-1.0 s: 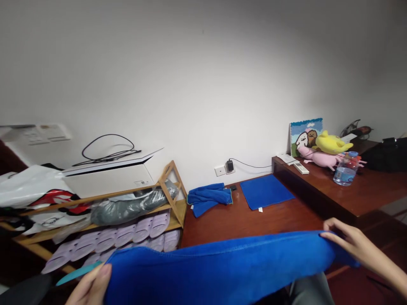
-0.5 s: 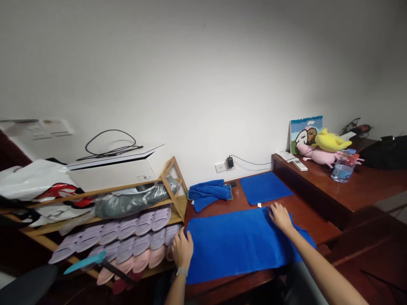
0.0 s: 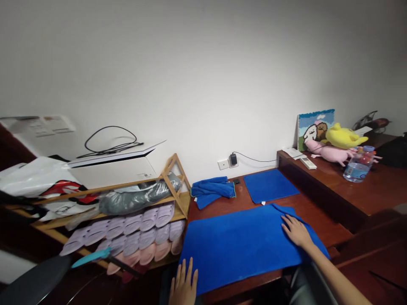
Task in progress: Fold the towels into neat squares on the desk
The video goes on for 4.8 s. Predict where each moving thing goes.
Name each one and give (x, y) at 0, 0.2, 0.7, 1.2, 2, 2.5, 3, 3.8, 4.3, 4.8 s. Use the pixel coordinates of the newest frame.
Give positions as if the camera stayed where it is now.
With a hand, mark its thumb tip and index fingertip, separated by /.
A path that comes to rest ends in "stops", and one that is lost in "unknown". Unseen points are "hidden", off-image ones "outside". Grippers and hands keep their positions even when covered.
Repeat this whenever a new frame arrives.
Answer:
left hand: (194, 279)/(195, 263) (191, 272)/(189, 259) (198, 230)/(198, 222) (199, 230)/(197, 221) (199, 231)/(196, 222) (199, 231)/(196, 221) stops
right hand: (284, 224)/(282, 216) (290, 213)/(290, 208) (280, 212)/(279, 204) (282, 210)/(286, 202) (262, 215)/(263, 206) (290, 208)/(291, 201) (229, 220)/(228, 211) (292, 208)/(292, 202) (215, 224)/(214, 215) (285, 209)/(285, 202)

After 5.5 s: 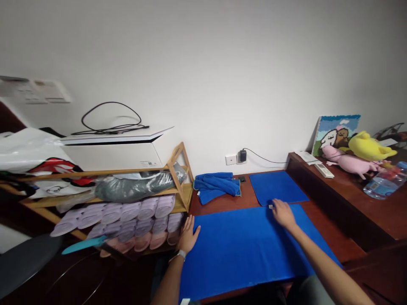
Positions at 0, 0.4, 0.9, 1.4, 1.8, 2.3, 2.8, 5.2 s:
blue towel: (253, 247) (253, 247) (253, 247) (253, 247) (253, 247) (253, 247) (253, 247) (260, 243)
left hand: (198, 225)/(195, 215) (198, 225)/(194, 215) (196, 225)/(192, 215) (202, 235)/(201, 221) (201, 259)/(200, 241) (199, 256)/(199, 240) (200, 238)/(199, 226) (334, 271)/(330, 273)
right hand: (274, 208)/(272, 200) (243, 222)/(241, 211) (300, 213)/(300, 205) (265, 221)/(263, 210) (221, 256)/(221, 238) (324, 246)/(317, 232) (254, 226)/(252, 213) (303, 202)/(301, 204)

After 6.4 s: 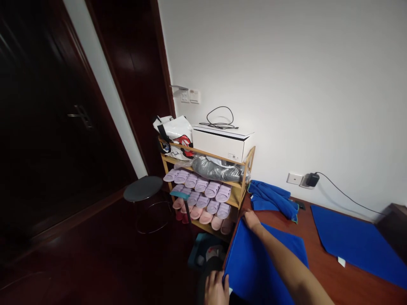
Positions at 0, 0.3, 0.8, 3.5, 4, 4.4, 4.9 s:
blue towel: (267, 264) (270, 265) (328, 251) (302, 270) (351, 243) (397, 253) (392, 262)
left hand: (223, 274)/(226, 273) (225, 273)/(229, 278) (254, 217)/(250, 211) (259, 260)/(254, 261) (286, 194)/(279, 186) (311, 177)/(300, 171) (308, 187)/(295, 177)
right hand: (244, 217)/(241, 218) (254, 214)/(251, 214) (365, 222)/(351, 215) (276, 221)/(281, 220) (399, 227)/(384, 219) outside outside

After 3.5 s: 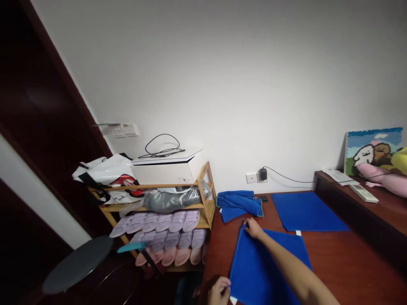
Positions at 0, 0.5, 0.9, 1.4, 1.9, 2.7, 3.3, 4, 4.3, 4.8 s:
blue towel: (268, 267) (272, 227) (290, 222) (291, 230) (299, 237) (279, 266) (272, 266) (270, 274) stops
left hand: (232, 281)/(230, 284) (229, 205)/(225, 198) (240, 183)/(235, 180) (240, 192)/(233, 186) (244, 200)/(237, 193) (242, 213)/(240, 215) (263, 243)/(262, 231) (254, 247)/(251, 236) (247, 254)/(243, 243) (248, 251)/(245, 238)
right hand: (242, 229)/(246, 226) (300, 198)/(297, 194) (325, 186)/(320, 184) (334, 196)/(330, 192) (345, 202)/(344, 200) (288, 211)/(288, 212) (278, 242)/(278, 231) (289, 255)/(290, 242) (285, 245)/(285, 234) (287, 241)/(287, 230)

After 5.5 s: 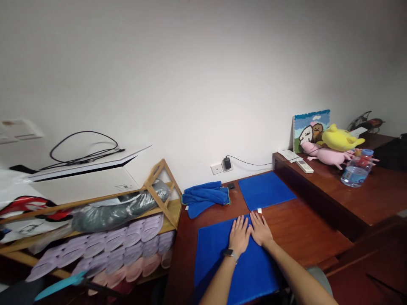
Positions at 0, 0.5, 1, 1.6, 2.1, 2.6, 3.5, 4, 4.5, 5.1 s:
left hand: (245, 230)/(244, 219) (213, 234)/(208, 224) (209, 235)/(206, 225) (240, 228)/(238, 217) (212, 235)/(207, 224) (205, 237)/(201, 227) (248, 234)/(245, 222) (207, 245)/(202, 233) (215, 244)/(211, 230) (218, 268)/(208, 252)
right hand: (249, 225)/(250, 214) (249, 225)/(251, 214) (249, 225)/(250, 214) (249, 224)/(249, 213) (249, 223)/(250, 213) (248, 224)/(249, 213) (249, 232)/(248, 220) (249, 231)/(250, 220) (252, 246)/(251, 232) (252, 245)/(251, 231)

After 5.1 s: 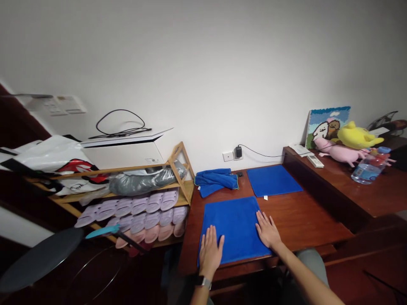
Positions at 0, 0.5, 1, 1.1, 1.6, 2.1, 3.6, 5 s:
left hand: (225, 236)/(216, 223) (218, 239)/(211, 228) (260, 240)/(257, 223) (261, 242)/(258, 225) (210, 253)/(203, 238) (210, 256)/(203, 240) (214, 224)/(208, 215) (215, 212)/(210, 204)
right hand: (256, 223)/(256, 212) (259, 238)/(260, 225) (260, 240)/(260, 226) (260, 240)/(260, 226) (260, 240)/(261, 226) (252, 219)/(254, 209) (249, 210)/(251, 201) (246, 204)/(249, 196)

